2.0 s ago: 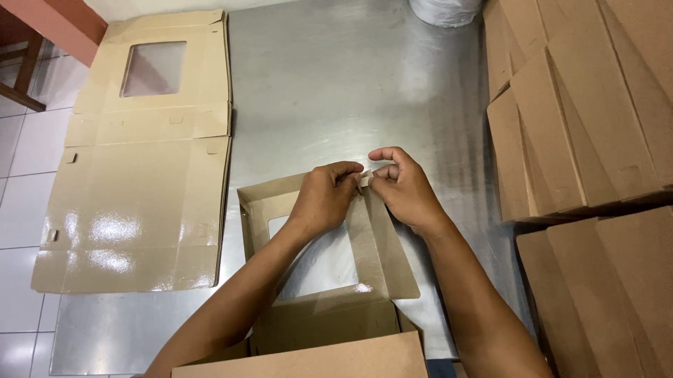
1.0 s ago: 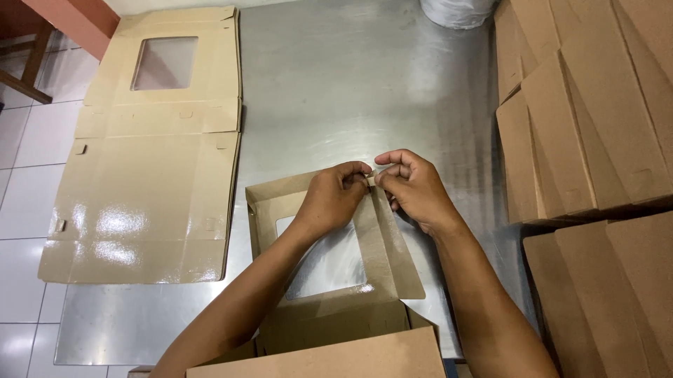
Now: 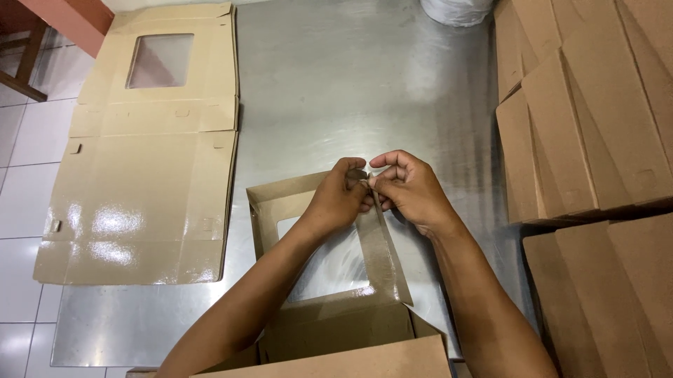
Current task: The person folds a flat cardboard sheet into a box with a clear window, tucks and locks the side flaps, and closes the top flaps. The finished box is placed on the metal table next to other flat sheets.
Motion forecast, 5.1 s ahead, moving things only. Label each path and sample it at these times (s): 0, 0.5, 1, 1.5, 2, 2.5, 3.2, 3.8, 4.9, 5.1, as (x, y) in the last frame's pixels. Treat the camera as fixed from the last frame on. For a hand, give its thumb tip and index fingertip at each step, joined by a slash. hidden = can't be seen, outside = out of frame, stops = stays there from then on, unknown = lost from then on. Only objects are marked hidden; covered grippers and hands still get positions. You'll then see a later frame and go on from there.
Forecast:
left hand: (362, 184)/(361, 165) (363, 184)/(364, 171) (361, 188)/(366, 172) (334, 186)/(334, 156) (254, 221)/(243, 207) (259, 216)/(258, 201) (259, 205)/(270, 207) (258, 205)/(273, 206) (270, 203)/(281, 206) (277, 205)/(283, 207)
right hand: (372, 184)/(372, 164) (371, 177)/(374, 166) (362, 180)/(366, 170) (371, 181)/(374, 187) (372, 183)/(380, 193) (368, 181)/(385, 174) (270, 194)/(263, 189) (277, 196)/(273, 187) (288, 205)/(278, 185) (282, 207)/(274, 188)

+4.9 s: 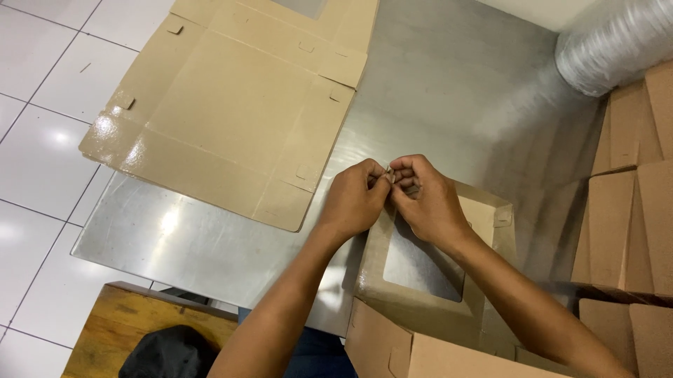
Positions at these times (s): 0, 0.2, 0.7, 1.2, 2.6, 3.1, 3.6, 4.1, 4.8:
left hand: (383, 179)/(386, 185) (388, 183)/(385, 187) (391, 192)/(383, 188) (391, 174)/(391, 169) (381, 182)/(372, 185) (369, 181)/(363, 195) (381, 178)/(360, 188) stops
right hand: (396, 187)/(394, 164) (392, 187)/(390, 165) (395, 180)/(388, 187) (391, 179)/(385, 185) (498, 171)/(492, 165) (547, 194)/(538, 192) (541, 197)/(531, 192) (512, 216)/(507, 217) (503, 215)/(506, 231)

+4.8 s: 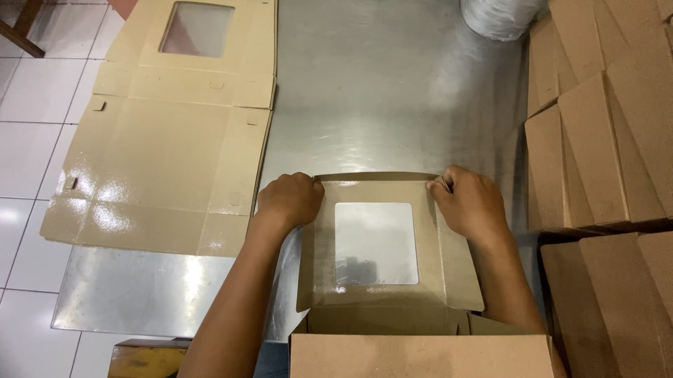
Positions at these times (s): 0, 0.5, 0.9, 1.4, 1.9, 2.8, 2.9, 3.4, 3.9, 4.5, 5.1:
brown cardboard box with clear window: (381, 288) (381, 288) (381, 288) (383, 250) (382, 244) (391, 173) (391, 176) (392, 190) (395, 210) (389, 214) (392, 187)
left hand: (310, 187)/(304, 196) (309, 188)/(305, 199) (308, 187)/(304, 196) (308, 156)/(304, 169) (310, 220)/(304, 226) (308, 144)/(312, 168) (306, 152)/(311, 176) (306, 166)/(316, 153) (312, 198)/(306, 141) (320, 299)/(298, 242) (319, 258)/(312, 214)
right hand: (437, 186)/(445, 200) (440, 188)/(446, 202) (434, 188)/(446, 200) (450, 168)/(447, 174) (439, 219)/(448, 225) (465, 162)/(462, 168) (466, 165)/(460, 169) (464, 173)/(464, 159) (449, 194)/(460, 144) (448, 307)/(481, 247) (447, 266)/(460, 224)

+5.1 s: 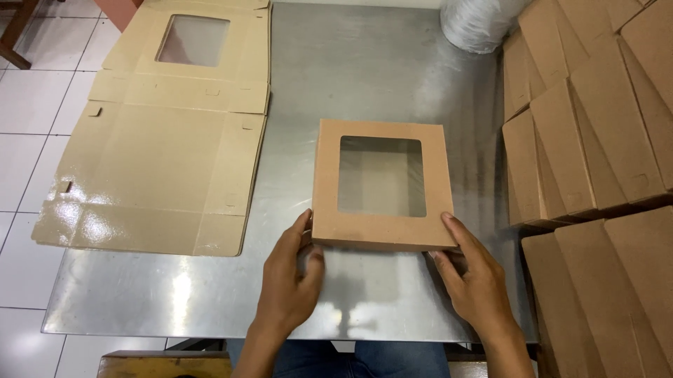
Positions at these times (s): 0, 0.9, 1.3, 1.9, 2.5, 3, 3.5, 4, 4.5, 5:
brown cardboard box with clear window: (382, 184) (379, 165) (373, 129) (371, 133) (367, 140) (363, 170) (369, 188) (369, 188) (368, 149) (368, 130)
left hand: (314, 251)/(307, 210) (356, 226)/(325, 169) (356, 187)/(324, 141) (353, 183)/(304, 118) (359, 193)/(301, 135) (375, 261)/(347, 225) (352, 255)/(313, 156) (356, 249)/(306, 158) (386, 213)/(319, 155) (353, 183)/(314, 119)
right hand: (436, 258)/(446, 218) (417, 225)/(431, 183) (415, 172)/(436, 135) (432, 130)/(456, 93) (400, 194)/(420, 159) (434, 160)/(450, 136) (422, 139)/(434, 114) (423, 220)/(427, 188) (429, 172)/(449, 148) (418, 114)/(438, 80)

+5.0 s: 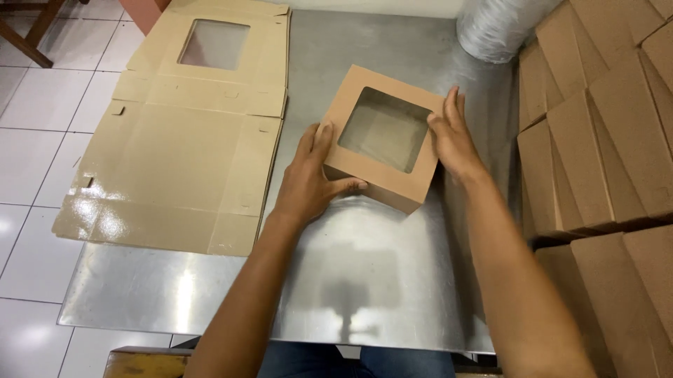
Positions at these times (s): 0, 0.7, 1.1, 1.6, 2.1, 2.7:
brown cardboard box with clear window: (384, 136) (387, 141) (383, 158) (385, 161) (381, 175) (392, 134)
left hand: (369, 188)/(332, 124) (372, 205)/(337, 155) (376, 227)/(337, 156) (366, 217)/(319, 151) (341, 227)/(317, 174) (356, 186)/(338, 143)
right hand: (435, 122)/(455, 90) (429, 185)/(451, 157) (455, 145)/(459, 115) (416, 200)/(431, 169) (411, 250)/(431, 208) (418, 212)/(441, 171)

